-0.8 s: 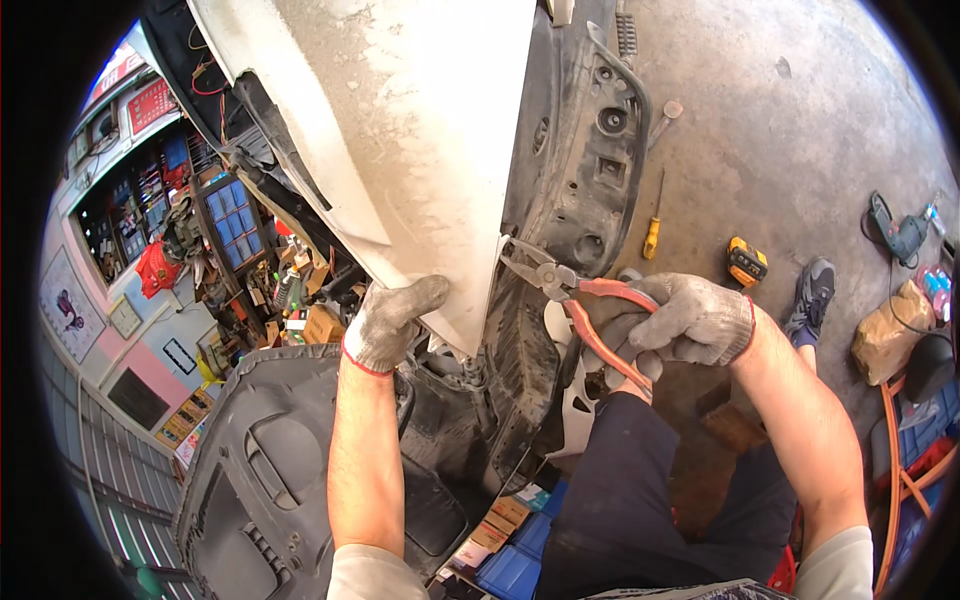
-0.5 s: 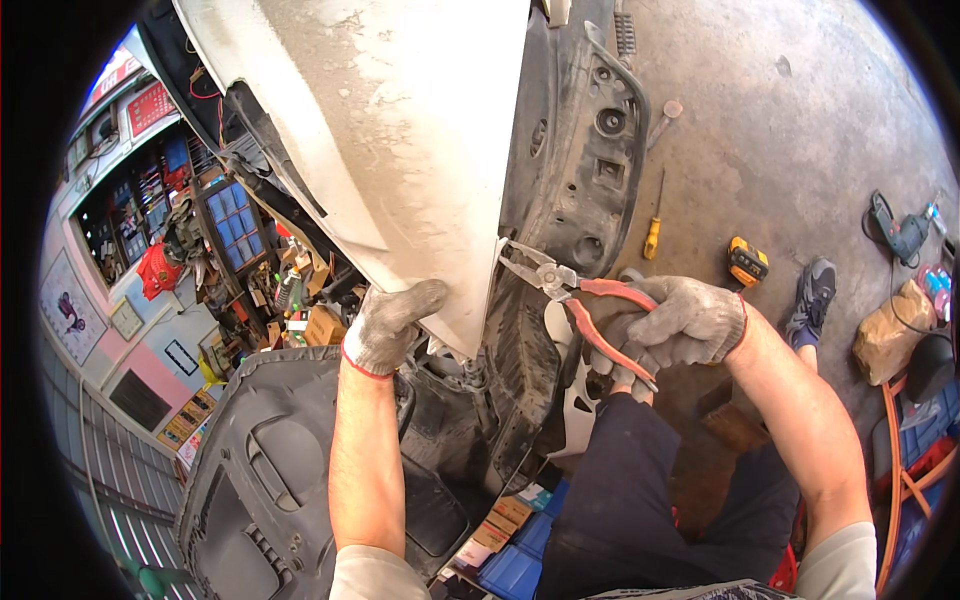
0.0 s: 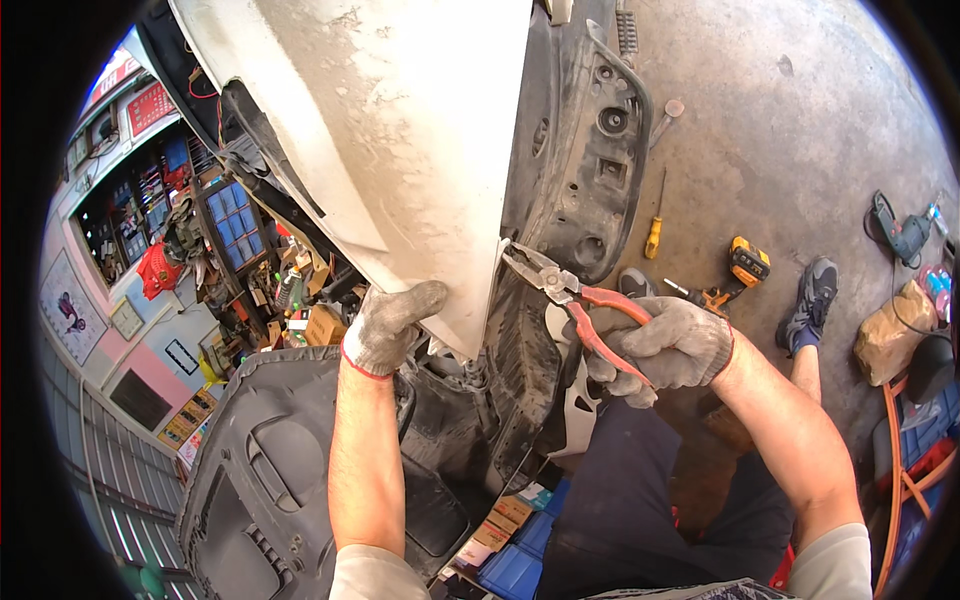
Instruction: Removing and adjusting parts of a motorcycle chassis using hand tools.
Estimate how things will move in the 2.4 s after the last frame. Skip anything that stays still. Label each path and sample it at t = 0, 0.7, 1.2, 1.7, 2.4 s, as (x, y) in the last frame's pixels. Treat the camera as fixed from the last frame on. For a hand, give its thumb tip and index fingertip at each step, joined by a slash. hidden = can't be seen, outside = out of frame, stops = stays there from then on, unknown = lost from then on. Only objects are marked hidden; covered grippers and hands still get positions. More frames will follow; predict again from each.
red-handled pliers: (579, 301) (577, 306) (592, 345) (689, 386) (708, 405)
left hand: (434, 295)/(446, 257) (432, 296)/(445, 264) (431, 291)/(442, 260) (420, 283)/(435, 270) (651, 369)/(657, 352)
right hand: (634, 341)/(586, 332) (630, 356)/(589, 339) (635, 406)/(602, 393) (705, 438)/(688, 414) (733, 451)/(715, 426)

